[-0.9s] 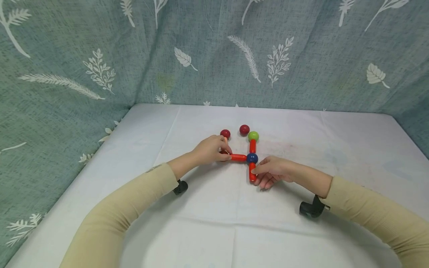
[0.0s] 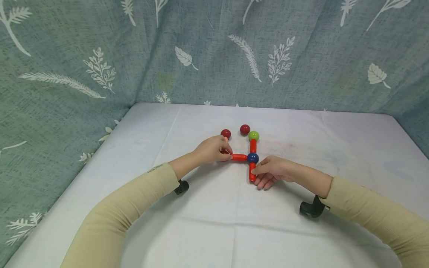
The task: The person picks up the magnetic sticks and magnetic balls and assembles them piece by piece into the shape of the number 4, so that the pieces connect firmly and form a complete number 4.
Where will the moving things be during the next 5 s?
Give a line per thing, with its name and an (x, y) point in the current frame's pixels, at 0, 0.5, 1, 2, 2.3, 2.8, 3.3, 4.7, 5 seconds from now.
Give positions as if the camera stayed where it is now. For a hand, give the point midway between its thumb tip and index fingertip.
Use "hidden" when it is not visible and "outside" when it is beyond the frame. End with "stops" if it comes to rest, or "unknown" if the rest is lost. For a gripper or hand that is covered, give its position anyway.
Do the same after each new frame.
dark red magnetic ball: (245, 130) (245, 130) (245, 130) (245, 130) (245, 130) (245, 130) (244, 130) (250, 136) (256, 146)
right hand: (244, 175) (244, 175) (244, 175) (253, 137) (247, 128) (239, 125) (234, 128) (241, 136) (247, 147)

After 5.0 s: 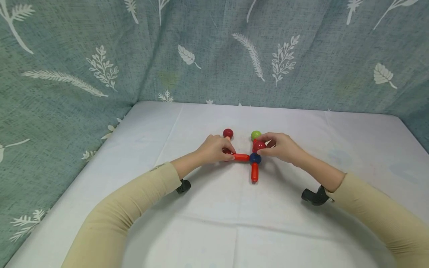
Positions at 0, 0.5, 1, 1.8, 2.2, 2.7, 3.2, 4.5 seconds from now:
dark red magnetic ball: (259, 147) (264, 169) (262, 186) (256, 187) stops
left hand: (226, 156) (229, 156) (239, 157) (246, 161) (245, 161) (245, 158) (245, 157) (224, 155)
right hand: (249, 147) (254, 170) (252, 186) (249, 188) (247, 188) (244, 187) (244, 187) (247, 157)

